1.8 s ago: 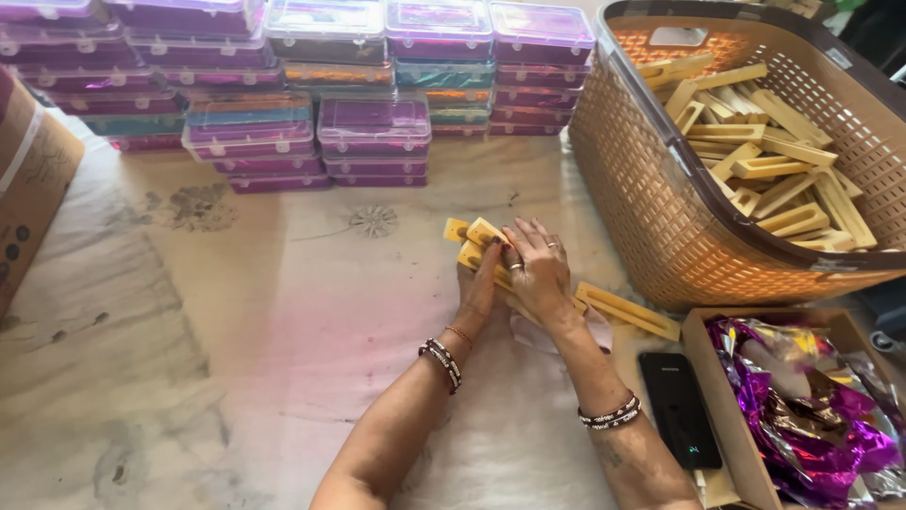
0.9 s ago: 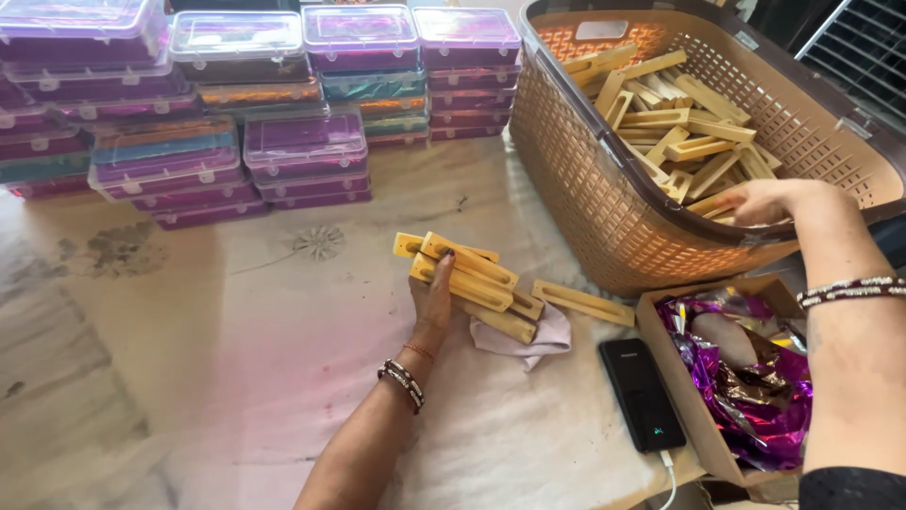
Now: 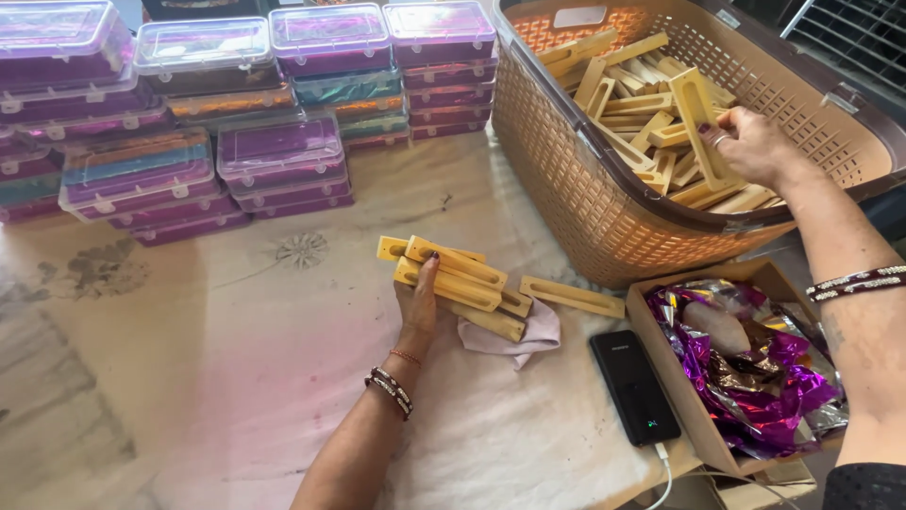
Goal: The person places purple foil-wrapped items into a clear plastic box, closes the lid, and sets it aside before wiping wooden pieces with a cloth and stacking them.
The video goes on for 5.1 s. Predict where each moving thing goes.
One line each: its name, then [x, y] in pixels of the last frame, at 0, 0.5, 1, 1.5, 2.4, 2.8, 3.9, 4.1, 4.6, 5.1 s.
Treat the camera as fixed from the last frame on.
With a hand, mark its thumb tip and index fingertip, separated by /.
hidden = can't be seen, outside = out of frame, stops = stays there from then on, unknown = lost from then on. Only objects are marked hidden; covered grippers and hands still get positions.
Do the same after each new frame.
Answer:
slotted yellow wooden piece: [456, 264] [460, 264] [455, 260] [436, 276] [427, 299] [424, 307] [404, 319] [408, 320] [404, 309] [397, 312]
slotted yellow wooden piece: [447, 285] [450, 284] [445, 285] [431, 291] [415, 314] [407, 323] [399, 330] [404, 331] [401, 317] [387, 322]
slotted yellow wooden piece: [704, 127] [711, 113] [604, 68] [477, 237] [462, 257] [445, 270] [422, 296] [428, 291] [405, 305] [384, 318]
slotted yellow wooden piece: [432, 252] [432, 252] [432, 252] [432, 252] [432, 252] [432, 252] [361, 296] [375, 296] [378, 299] [375, 307]
left hand: [433, 259]/[434, 253] [436, 258]/[435, 252] [429, 257]/[427, 250] [401, 255]/[418, 242] [389, 276]/[402, 265] [380, 288]/[383, 278] [364, 285]/[355, 274] [381, 287]/[380, 280] [383, 287]/[376, 288] [381, 292]/[370, 281]
right hand: [703, 132]/[709, 134] [717, 121]/[738, 123] [608, 92]/[613, 101] [488, 246]/[488, 252] [469, 257]/[473, 255] [449, 272]/[464, 256] [428, 298]/[437, 270] [431, 292]/[443, 266] [414, 307]/[426, 280] [395, 341]/[400, 313]

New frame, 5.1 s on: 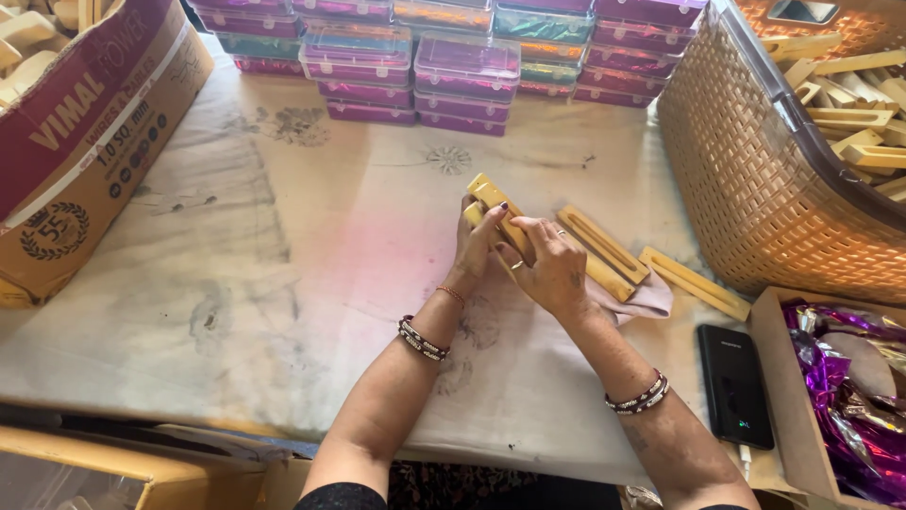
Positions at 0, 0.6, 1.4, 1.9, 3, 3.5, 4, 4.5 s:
slotted yellow wooden piece: [507, 231] [516, 240] [521, 248] [517, 248] [529, 230] [517, 233] [540, 228] [510, 209]
slotted yellow wooden piece: [495, 237] [500, 255] [501, 252] [498, 252] [519, 247] [520, 253] [537, 244] [512, 223]
slotted yellow wooden piece: [507, 214] [521, 211] [666, 198] stops
slotted yellow wooden piece: [498, 207] [512, 208] [654, 220] [661, 224] stops
slotted brownish wooden piece: [603, 245] [603, 245] [603, 245] [641, 242] [642, 241] [642, 241] [642, 235] [653, 235]
pale wooden piece: [597, 272] [597, 272] [597, 272] [615, 250] [627, 257] [627, 257] [627, 251] [636, 249]
left hand: [500, 205]/[491, 196] [506, 214]/[499, 192] [509, 213]/[502, 197] [504, 210]/[495, 197] [494, 212]/[486, 197] [512, 240]/[510, 206] [522, 249]/[521, 223] [499, 232]/[495, 206]
right hand: [505, 244]/[519, 219] [528, 236]/[534, 203] [623, 215]/[634, 202] [582, 238]/[592, 212] [528, 255]/[541, 213] [538, 252]/[529, 223] [602, 234]/[607, 218] [615, 234]/[622, 219]

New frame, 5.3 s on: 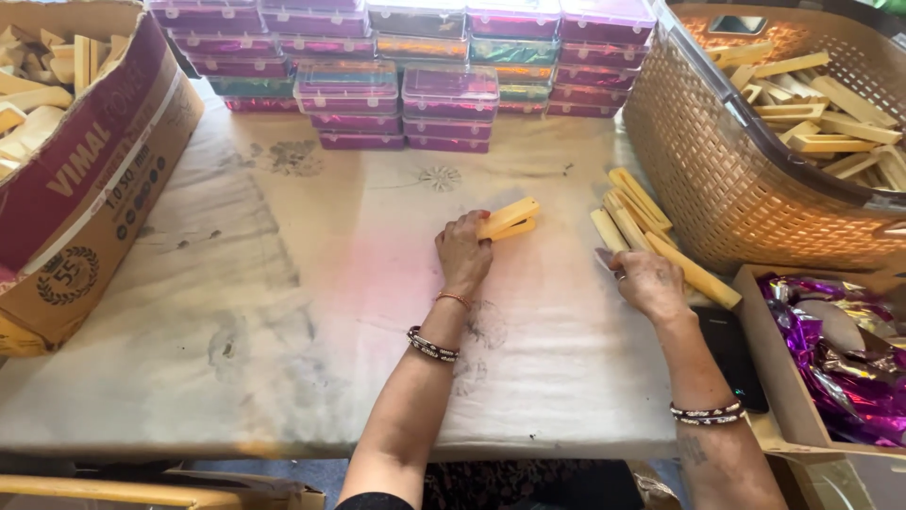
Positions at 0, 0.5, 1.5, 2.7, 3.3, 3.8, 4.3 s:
pale pink cloth: [612, 264] [634, 226] [528, 241] [524, 217] [557, 236] [549, 239] [560, 235]
slotted yellow wooden piece: [503, 215] [501, 214] [501, 211] [509, 210] [490, 222] [444, 206] [495, 209]
slotted yellow wooden piece: [505, 231] [501, 231] [496, 223] [498, 222] [491, 205] [445, 196] [454, 217]
slotted brownish wooden piece: [627, 227] [625, 226] [620, 226] [675, 236] stops
pale wooden piece: [614, 241] [614, 241] [601, 232] [656, 247] stops
left hand: [487, 240]/[487, 215] [486, 239]/[485, 213] [521, 249]/[520, 227] [520, 236]/[517, 224] [480, 230]/[475, 209] [430, 215]/[413, 201] [477, 208]/[473, 199]
right hand: [625, 275]/[609, 262] [673, 199]/[676, 182] [589, 250]/[613, 220] [516, 268]/[514, 222] [549, 246]/[555, 213] [550, 253]/[536, 237] [566, 248]/[551, 229]

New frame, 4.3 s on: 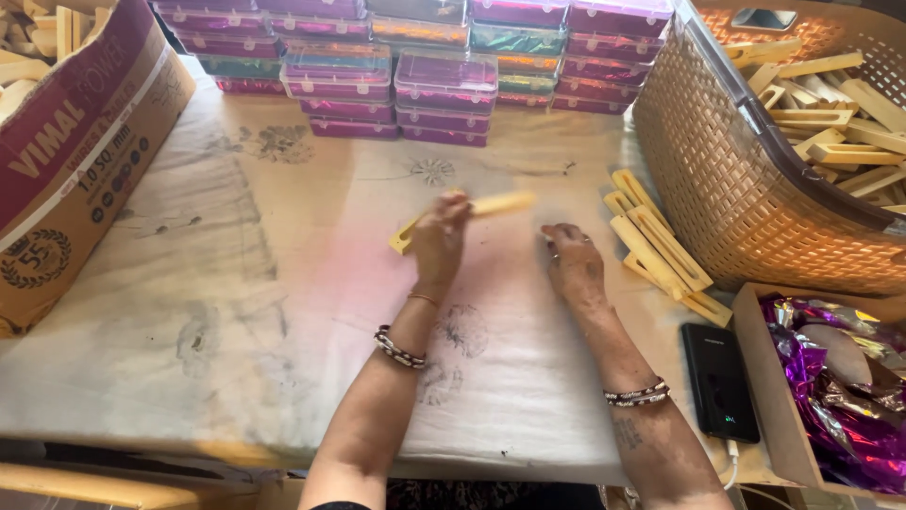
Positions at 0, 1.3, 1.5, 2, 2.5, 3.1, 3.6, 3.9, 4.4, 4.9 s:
pale pink cloth: [549, 241] [504, 240] [550, 237] [519, 236] [521, 214] [578, 212] [568, 236] [521, 218] [557, 228] [547, 230]
slotted yellow wooden piece: [484, 208] [535, 248] [529, 253] [520, 248] [526, 245] stops
left hand: [466, 206]/[461, 196] [515, 274]/[503, 248] [512, 275]/[502, 256] [505, 244]/[502, 239] [502, 238]/[495, 236] [505, 266]/[494, 245] [509, 264]/[497, 250] [502, 241]/[497, 241] [507, 258]/[497, 231] [517, 267]/[498, 245]
right hand: [560, 252]/[545, 231] [516, 258]/[510, 234] [553, 244]/[547, 226] [532, 246]/[524, 228] [531, 239]/[527, 214] [569, 224]/[569, 201] [571, 234]/[569, 218] [534, 238]/[531, 214] [565, 244]/[562, 219] [555, 249]/[547, 222]

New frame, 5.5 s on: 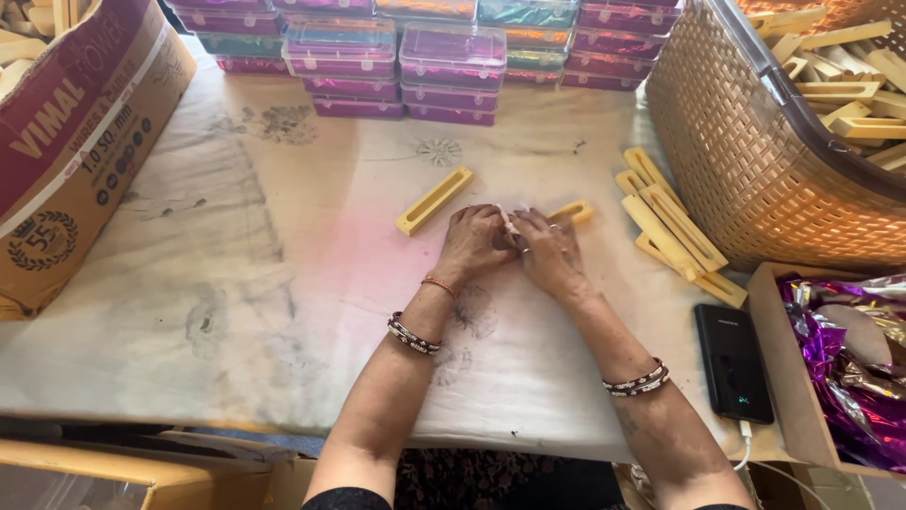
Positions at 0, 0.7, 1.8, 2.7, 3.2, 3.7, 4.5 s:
pale pink cloth: [510, 224] [519, 224] [570, 220] [517, 221] [510, 212] [584, 196] [552, 196]
slotted yellow wooden piece: [549, 222] [552, 229] [487, 185] stops
slotted yellow wooden piece: [435, 200] [435, 200] [447, 169] [541, 228] [544, 227] [539, 226] [532, 233]
left hand: [519, 253]/[508, 230] [516, 238]/[508, 227] [445, 200]/[437, 163] [521, 250]/[506, 233] [514, 232]/[508, 232] [518, 236]/[505, 221] [506, 230]/[508, 227]
right hand: [525, 242]/[513, 215] [532, 235]/[527, 216] [574, 226]/[574, 211] [536, 236]/[523, 214] [534, 230]/[531, 204] [591, 215]/[586, 191] [553, 216]/[552, 198]

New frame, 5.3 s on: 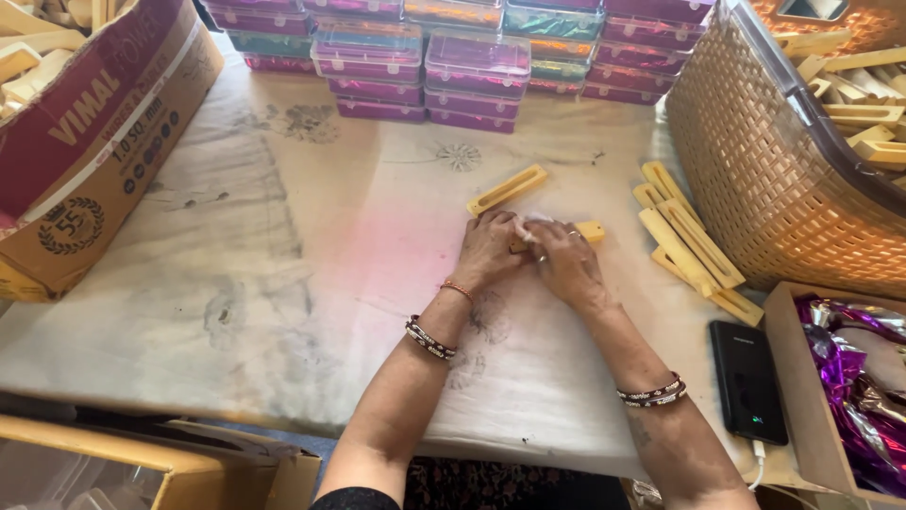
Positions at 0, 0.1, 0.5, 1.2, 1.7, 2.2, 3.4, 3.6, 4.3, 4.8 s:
pale pink cloth: [525, 228] [534, 230] [582, 207] [588, 215] [531, 208] [594, 216] [581, 208] [582, 204] [612, 193] [608, 201]
slotted yellow wooden piece: [507, 190] [507, 190] [507, 190] [508, 187] [558, 214] [550, 215] stops
slotted yellow wooden piece: [558, 237] [551, 239] [548, 236] [523, 209] [560, 237] [551, 235] [554, 234] [554, 230] [563, 219] [585, 204]
left hand: [533, 257]/[525, 231] [533, 257]/[523, 233] [531, 256]/[522, 235] [514, 233]/[498, 210] [529, 260]/[522, 235] [528, 247]/[518, 227] [546, 247]/[540, 228] [546, 244]/[537, 229] [552, 230]/[539, 226] [573, 243]/[563, 211]
right hand: [548, 249]/[537, 218] [547, 247]/[539, 223] [584, 219]/[586, 206] [594, 225]/[595, 214] [546, 233]/[537, 211] [601, 221]/[600, 206] [586, 216]/[587, 202] [588, 213]/[589, 202] [612, 205]/[614, 195] [605, 201]/[597, 192]

